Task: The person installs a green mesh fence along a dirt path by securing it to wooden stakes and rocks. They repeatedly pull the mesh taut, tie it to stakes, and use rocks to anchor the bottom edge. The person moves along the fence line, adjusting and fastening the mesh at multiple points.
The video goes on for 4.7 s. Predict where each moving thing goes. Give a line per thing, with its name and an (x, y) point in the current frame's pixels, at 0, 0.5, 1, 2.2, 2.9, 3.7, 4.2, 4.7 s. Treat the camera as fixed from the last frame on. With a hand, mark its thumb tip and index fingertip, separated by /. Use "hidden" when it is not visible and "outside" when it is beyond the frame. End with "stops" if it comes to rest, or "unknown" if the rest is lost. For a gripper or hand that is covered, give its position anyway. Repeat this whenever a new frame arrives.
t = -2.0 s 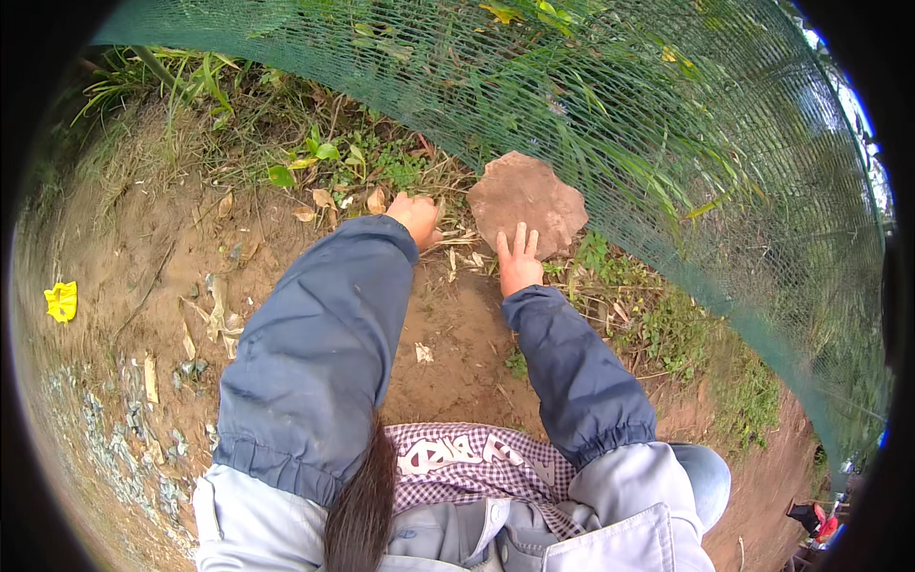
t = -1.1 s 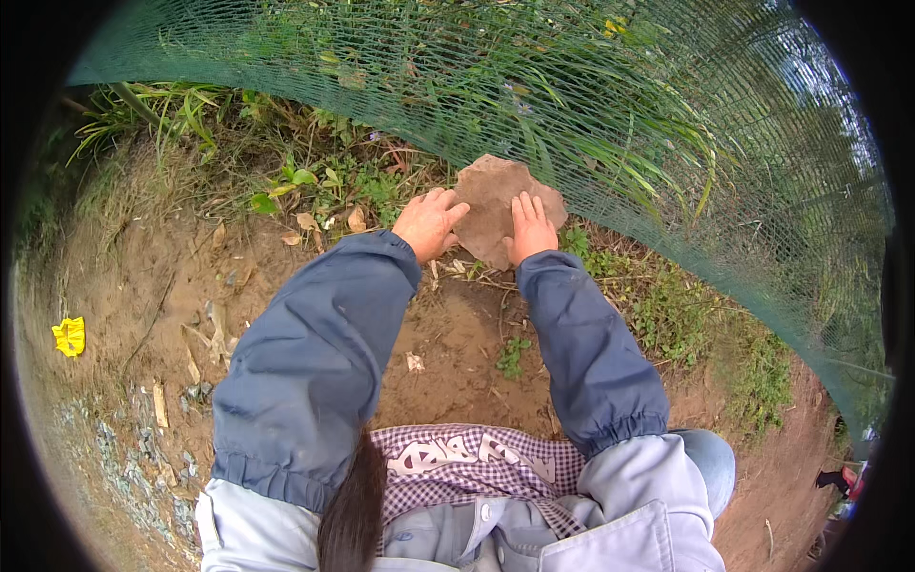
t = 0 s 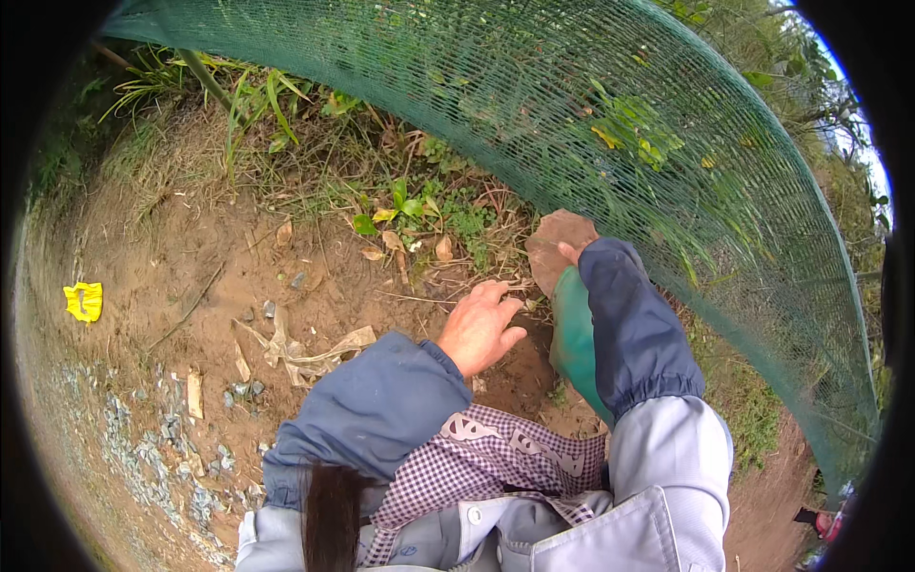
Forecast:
left hand: (515, 332)/(513, 303) (454, 310)/(441, 295) (483, 323)/(467, 322) unknown
right hand: (555, 261)/(564, 231) (482, 246)/(474, 229) (534, 124)/(437, 105) unknown

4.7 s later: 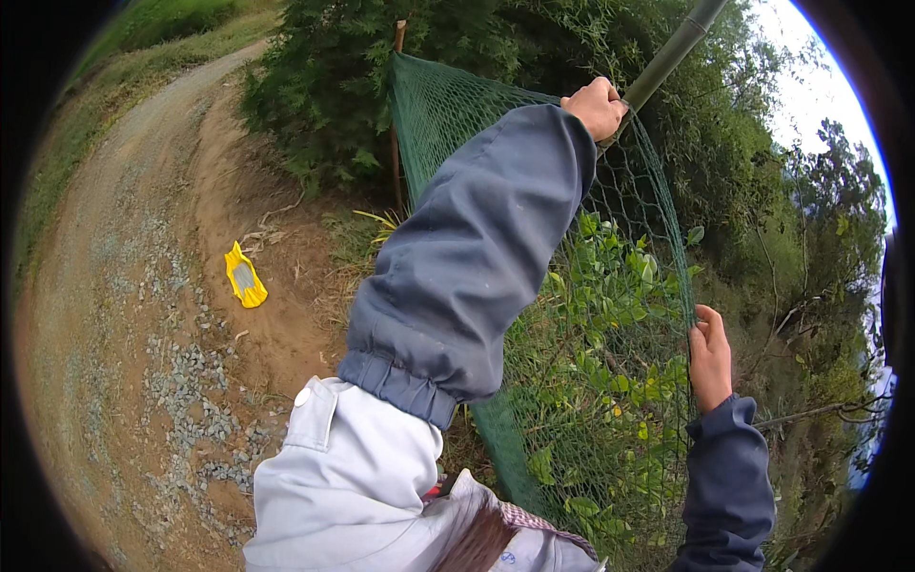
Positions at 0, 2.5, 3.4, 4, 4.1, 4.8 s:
green mesh fence net: (586, 300) hidden (494, 209) stops
left hand: (623, 106)/(609, 103) (335, 525)/(334, 530) (261, 352)/(262, 356) (255, 313)/(253, 321) (251, 296)/(249, 303) (331, 116)/(334, 118)

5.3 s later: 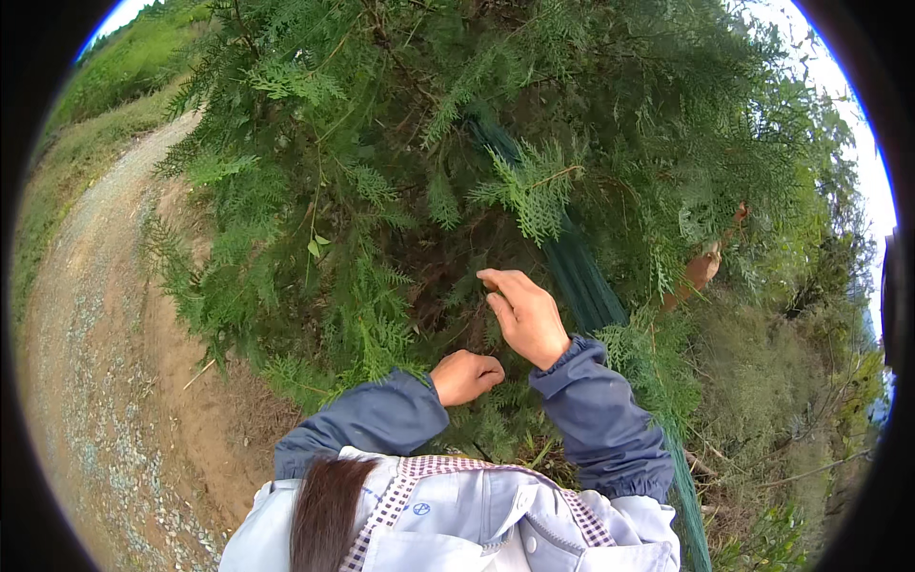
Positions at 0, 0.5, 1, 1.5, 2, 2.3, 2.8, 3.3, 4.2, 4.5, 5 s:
green mesh fence net: (586, 293) (533, 203) (530, 212) (524, 215) (517, 200) (521, 195) (516, 196) (517, 197) (512, 191) (508, 191) (518, 205)
left hand: (501, 378)/(500, 374) (530, 229)/(534, 224) (460, 125)/(454, 122) (453, 122)/(445, 120) (457, 122)/(450, 114) (463, 125)/(455, 108) (461, 116)/(451, 109) (461, 118)/(453, 128) (434, 117)/(450, 106) (438, 123)/(435, 106) (451, 123)/(442, 118)
right hand: (498, 297)/(490, 273) (548, 217)/(562, 212) (547, 239)/(557, 235) stops

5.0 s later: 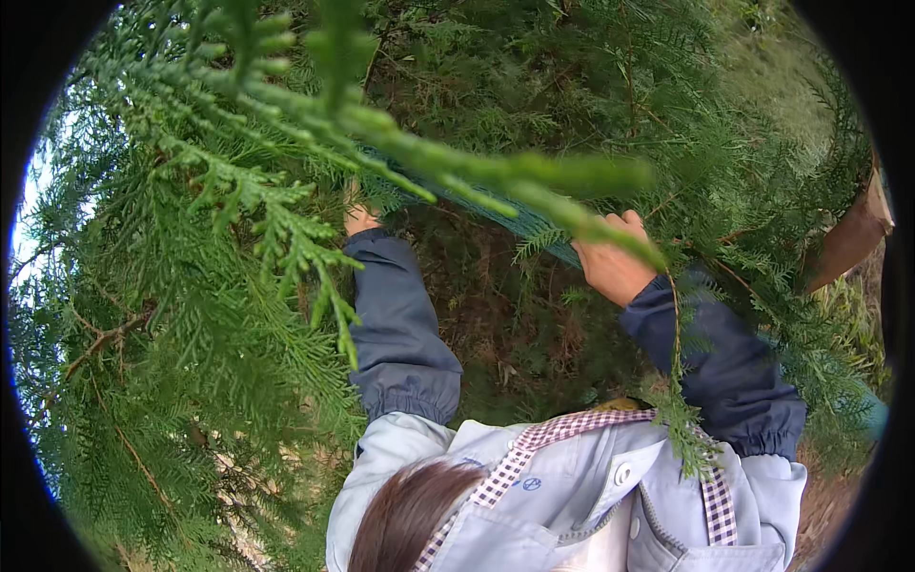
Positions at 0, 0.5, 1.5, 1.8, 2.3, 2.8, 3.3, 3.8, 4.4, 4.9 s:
green mesh fence net: (508, 217) (487, 203) (488, 203) (492, 210) (487, 202) (481, 204) (483, 204) (482, 200) (486, 199) (480, 194)
left hand: (357, 184)/(346, 185) (346, 162)/(333, 167) (373, 134)/(368, 133) (375, 149)/(360, 148) (355, 179)/(345, 172) (377, 194)/(356, 191) (344, 184)/(324, 182) (345, 175)/(323, 178) (362, 155)/(319, 163) (344, 161)/(326, 172)

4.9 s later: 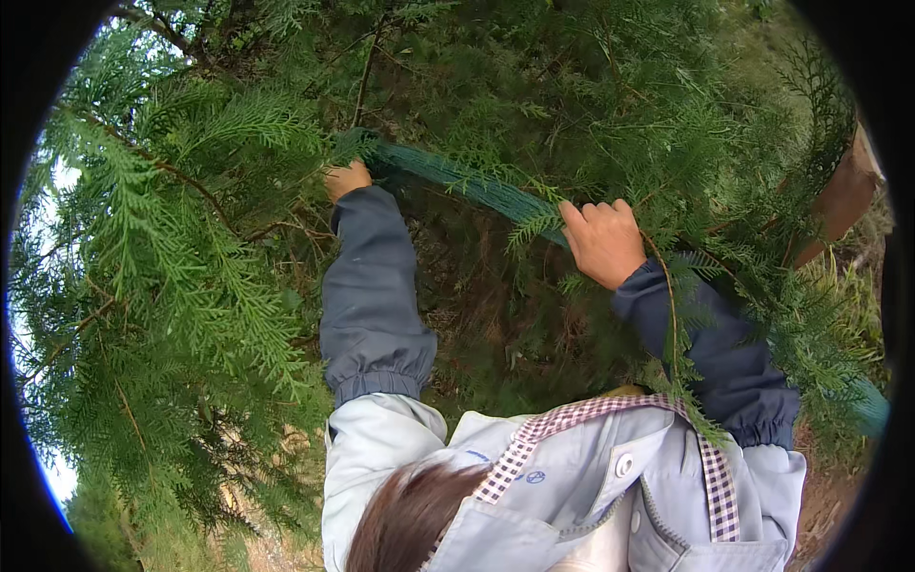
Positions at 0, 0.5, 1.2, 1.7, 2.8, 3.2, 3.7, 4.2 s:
green mesh fence net: (479, 187) (481, 189) (480, 192) (475, 187) (479, 188) (479, 192) (478, 191) (468, 206)
left hand: (350, 157)/(332, 167) (371, 189)/(353, 167) (339, 154)/(323, 165) (347, 149)/(320, 155) (369, 165)/(340, 159) (344, 147)/(336, 159) (360, 130)/(335, 126) (377, 162)/(355, 146)
right hand: (570, 232)/(570, 210) (571, 235)/(572, 210) (570, 234)/(573, 212) (572, 233)/(575, 215) (570, 233)/(575, 219) (564, 243)/(569, 217) (565, 251)/(569, 222) (561, 252)/(569, 222)

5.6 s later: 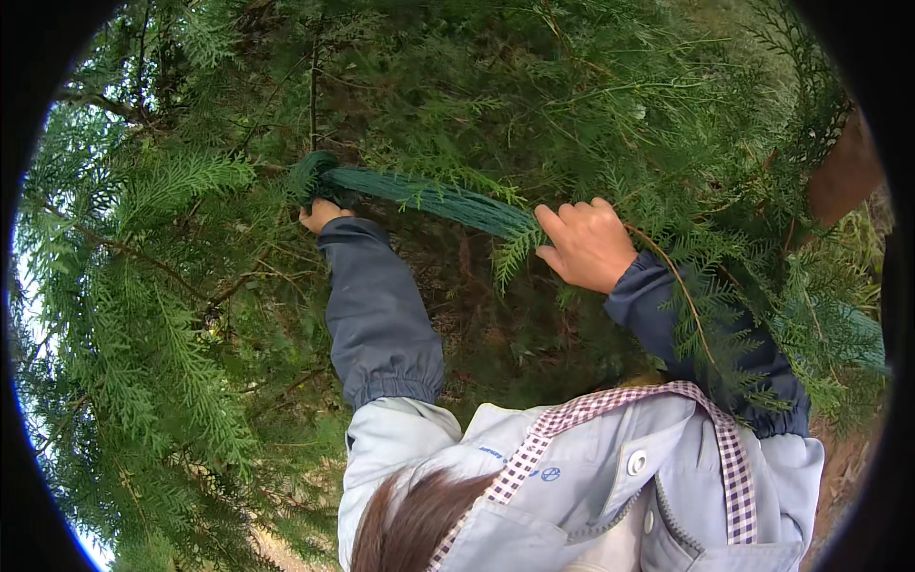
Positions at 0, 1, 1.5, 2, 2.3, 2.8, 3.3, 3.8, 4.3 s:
green mesh fence net: (443, 202) (440, 201) (437, 203) (429, 201) (866, 416) (306, 149) (304, 143) (358, 137) (339, 132)
left hand: (308, 196)/(301, 199) (303, 191)/(287, 206) (301, 194)/(308, 190) (298, 188)/(299, 195) (322, 195)/(316, 191) (264, 209)/(246, 208) (261, 200)/(256, 210) (277, 197)/(261, 220) (275, 204)/(261, 227)
right hand: (545, 250)/(548, 215) (544, 252)/(546, 216) (545, 260)/(541, 222) (512, 248)/(506, 210) (326, 186)/(311, 181) (325, 167)/(326, 167) (334, 173)/(310, 154) (334, 137)/(346, 116) (318, 115)/(317, 102)

